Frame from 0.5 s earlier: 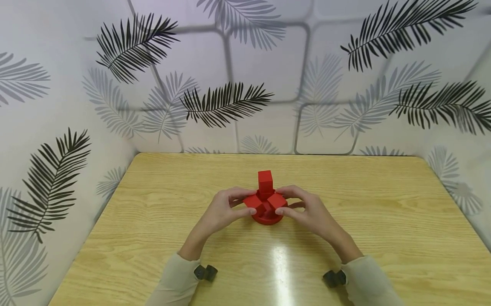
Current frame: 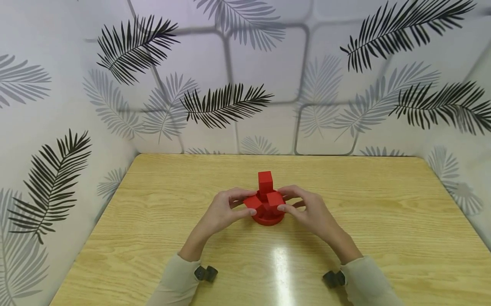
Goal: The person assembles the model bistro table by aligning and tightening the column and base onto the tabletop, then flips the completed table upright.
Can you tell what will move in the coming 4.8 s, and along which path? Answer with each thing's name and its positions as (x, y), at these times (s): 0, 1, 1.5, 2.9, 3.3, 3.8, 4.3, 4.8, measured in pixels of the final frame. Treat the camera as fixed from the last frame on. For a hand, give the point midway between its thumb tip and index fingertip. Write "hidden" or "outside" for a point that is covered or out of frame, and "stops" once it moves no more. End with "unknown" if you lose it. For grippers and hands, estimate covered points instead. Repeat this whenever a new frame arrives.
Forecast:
red square table leg: (275, 202) (277, 200) (280, 200) (284, 205) (284, 205) (284, 205) (284, 206) (284, 211)
right hand: (276, 197) (274, 195) (281, 191) (281, 199) (281, 199) (281, 199) (279, 201) (276, 207)

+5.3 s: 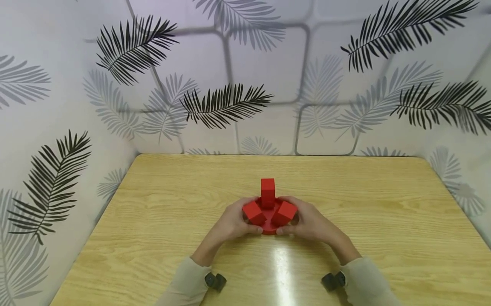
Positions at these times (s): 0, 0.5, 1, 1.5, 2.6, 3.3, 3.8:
red round model table: (269, 218) (270, 217) (269, 204) (272, 196) stops
red square table leg: (285, 213) (283, 202) (281, 186) (284, 173) hidden hidden hidden
left hand: (261, 208) (263, 207) (258, 194) (258, 192) stops
right hand: (275, 210) (278, 207) (280, 200) (283, 190) stops

